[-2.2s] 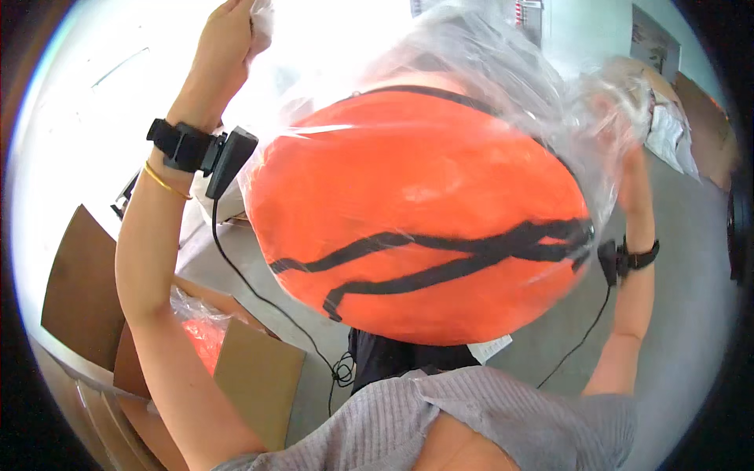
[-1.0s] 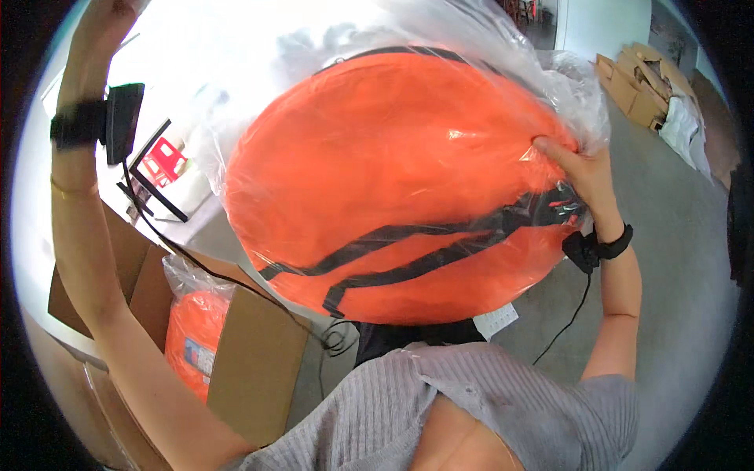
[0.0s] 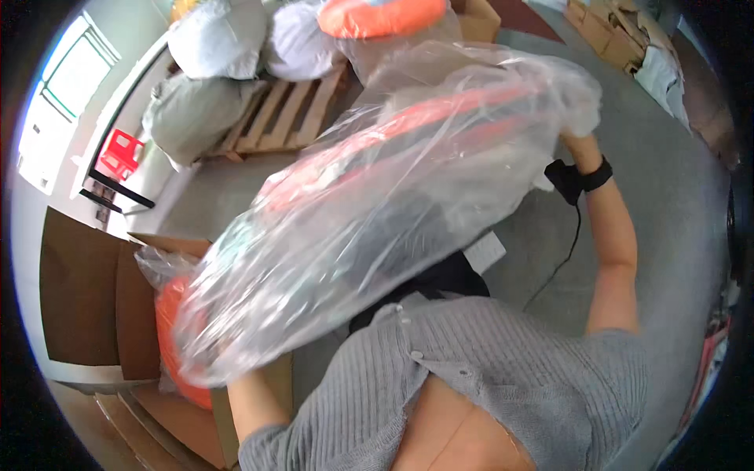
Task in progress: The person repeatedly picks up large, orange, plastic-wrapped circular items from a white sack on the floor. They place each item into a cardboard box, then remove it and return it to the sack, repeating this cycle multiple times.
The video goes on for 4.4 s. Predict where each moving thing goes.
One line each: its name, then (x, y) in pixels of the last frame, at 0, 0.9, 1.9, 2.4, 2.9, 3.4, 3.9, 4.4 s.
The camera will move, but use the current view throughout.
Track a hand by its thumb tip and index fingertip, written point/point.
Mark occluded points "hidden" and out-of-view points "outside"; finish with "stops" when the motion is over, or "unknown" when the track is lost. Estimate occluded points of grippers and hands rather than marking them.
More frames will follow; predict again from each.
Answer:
plastic-wrapped round orange bag: (395, 165) (418, 237) (412, 239) (409, 227) (405, 232) (427, 231) (415, 222) (417, 214)
left hand: (224, 263)/(254, 249) (366, 244)/(363, 238) (369, 210)/(368, 208) (377, 257)/(375, 238) (375, 251)/(374, 237) (408, 263)/(410, 252) (383, 225)/(387, 216) (338, 277)/(338, 279)
right hand: (550, 111)/(554, 90) (521, 250)/(516, 216) (415, 320)/(424, 310) (391, 275)/(384, 271) (414, 284)/(406, 281) (443, 289)/(430, 288) (396, 264)/(387, 257) (540, 338)/(538, 341)

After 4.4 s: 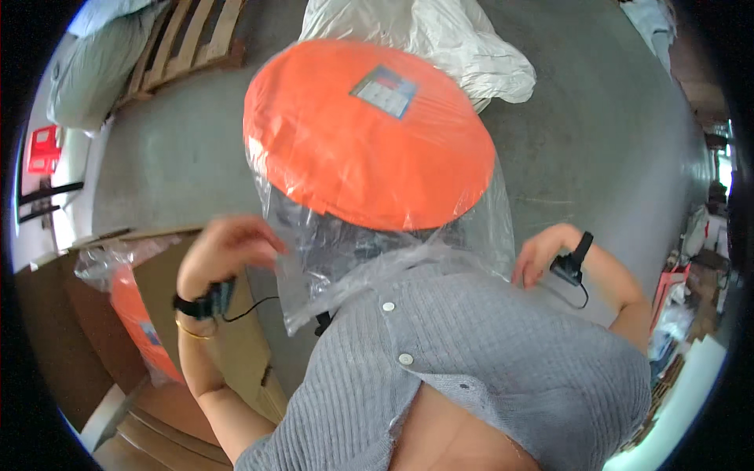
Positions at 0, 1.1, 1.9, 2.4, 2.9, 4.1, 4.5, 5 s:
plastic-wrapped round orange bag: (369, 135) outside outside outside outside outside (422, 29) (421, 103)
left hand: (273, 247)/(274, 246) (110, 155)/(111, 110) (101, 214)/(97, 157) unknown
right hand: (523, 277)/(519, 276) (575, 45)/(551, 21) (582, 29)/(553, 5) outside unknown

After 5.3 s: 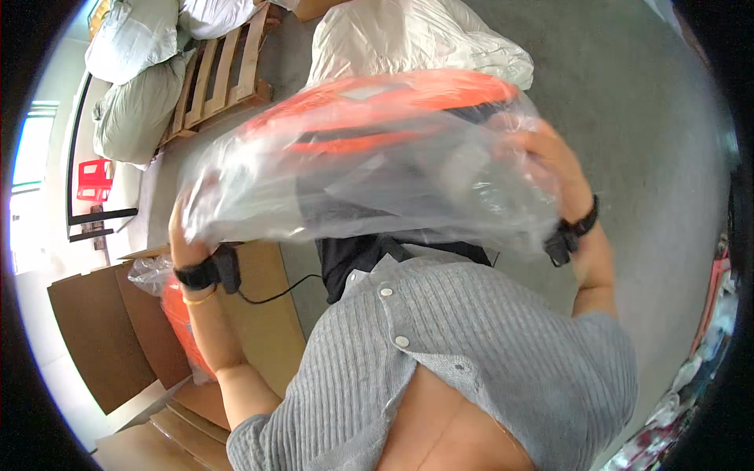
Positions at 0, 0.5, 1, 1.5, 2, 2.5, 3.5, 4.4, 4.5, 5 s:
plastic-wrapped round orange bag: (377, 124) (378, 152) (386, 166) (369, 124) (318, 24) (301, 3) (344, 37) (388, 104) (394, 106) (378, 150)
left hand: (209, 202)/(208, 180) (253, 257)/(257, 246) (288, 143)/(291, 145) (253, 158)/(254, 151) (148, 154)/(142, 138) (105, 153)/(101, 143) (260, 171)/(255, 164) (259, 160)/(271, 153) (240, 171)/(252, 161) (254, 274)/(252, 264)
right hand: (507, 149)/(494, 134) (515, 161)/(507, 171) (489, 143)/(485, 150) (496, 110)/(501, 103) (549, 24)/(532, 16) outside (504, 98)/(502, 86) (465, 119)/(445, 125) (463, 137)/(445, 144) (477, 212)/(474, 216)

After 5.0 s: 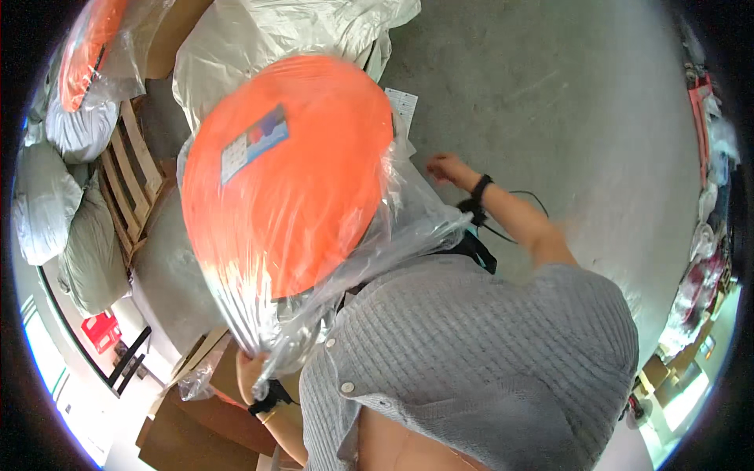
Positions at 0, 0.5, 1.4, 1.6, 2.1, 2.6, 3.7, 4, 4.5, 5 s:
plastic-wrapped round orange bag: (289, 177) (281, 174) (281, 174) (281, 174) (281, 174) (291, 173) (173, 206) (165, 211) (176, 200) (176, 214)
white sheet of warning labels: (401, 112) (404, 103) (230, 247) (254, 274) (208, 256) (189, 189) (213, 422) (216, 418) (210, 416) (211, 412)
small white warning sticker: hidden hidden hidden (222, 257) (240, 32) hidden hidden (156, 382) (144, 261) (149, 309)
left hand: (263, 353)/(256, 344) (228, 375)/(218, 366) (218, 291)/(204, 272) (211, 294)/(195, 288) (175, 273)/(171, 258) (190, 201)/(203, 198) (221, 418)/(216, 410) (222, 419)/(213, 408) (222, 414)/(219, 403) (225, 411)/(238, 403)
right hand: (425, 168)/(425, 171) (403, 123)/(396, 126) (254, 249)/(205, 203) (245, 261)/(207, 226) (270, 77)/(267, 36) (369, 77)/(392, 46) outside (147, 375)/(134, 364) (123, 274)/(96, 227) (288, 43)/(281, 28)

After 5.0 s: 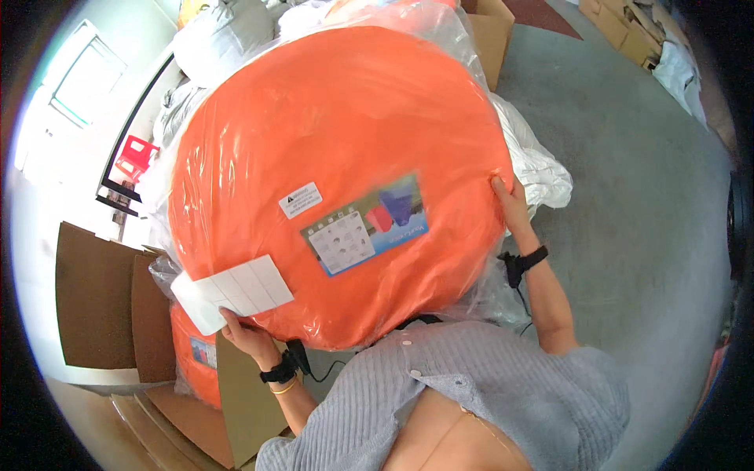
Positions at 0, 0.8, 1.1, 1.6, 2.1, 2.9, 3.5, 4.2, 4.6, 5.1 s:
plastic-wrapped round orange bag: (342, 188) (350, 166) (334, 198) (205, 289) (193, 311) stops
plastic-wrapped round orange bag: hidden hidden hidden hidden hidden hidden hidden hidden (445, 189) (459, 220)
white sheet of warning labels: (232, 292) (267, 303) (246, 282) (183, 392) (190, 389) (427, 253) (542, 242) (482, 285) stops
small white warning sticker: (300, 200) (322, 225) (278, 185) (127, 339) hidden hidden hidden hidden hidden hidden
large white woven sack: (536, 165) (536, 165) (536, 165) (536, 165) (536, 165) (536, 165) (536, 165) (536, 165) (456, 163) (451, 177)
left hand: (221, 309)/(238, 318) (250, 311)/(242, 300) (237, 304)/(244, 296) (191, 410)/(187, 399) (191, 384)/(198, 376) (397, 252)/(421, 237) (336, 239)/(339, 231) (340, 240)/(343, 234) stops
right hand: (495, 178)/(493, 166) (506, 219)/(503, 211) (463, 228)/(462, 216) (258, 250)/(247, 234) (242, 228)/(235, 224) (448, 252)/(441, 246) (541, 265)/(541, 265) (473, 219)/(469, 219) (461, 179)/(461, 172) (467, 224)/(468, 221)

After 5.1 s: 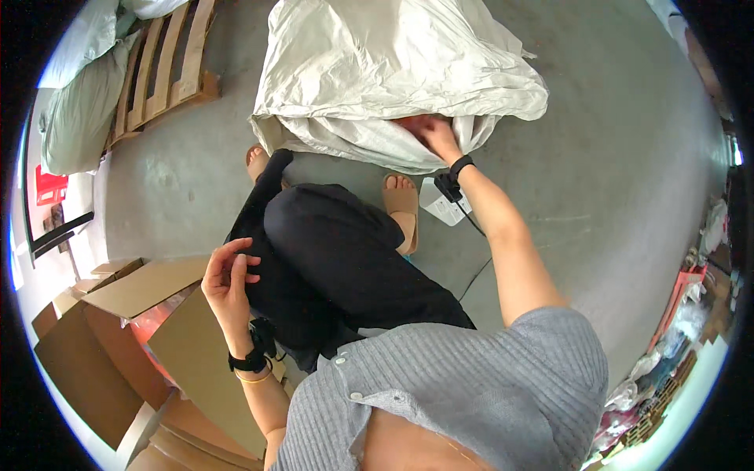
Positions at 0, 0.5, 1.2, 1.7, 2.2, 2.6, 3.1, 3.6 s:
plastic-wrapped round orange bag: (410, 122) (427, 117) (469, 105) (411, 34) (374, 199) (378, 165) (139, 221) (109, 380)
large white woven sack: (395, 71) (387, 72) (383, 55) (354, 62) (385, 34) stops
left hand: (240, 254)/(242, 242) (239, 255)/(242, 242) (252, 250)/(253, 236) (249, 259)/(251, 245) (267, 174)/(292, 158) (293, 186)/(292, 157) (209, 439)/(154, 414) (113, 400)/(91, 386)
right hand: (421, 128)/(422, 122) (436, 111)/(442, 99) (473, 83)/(460, 82) (454, 19)/(438, 13) (442, 241)/(417, 213) (542, 178)/(494, 171) (434, 144)/(398, 122) (672, 125)/(664, 59)

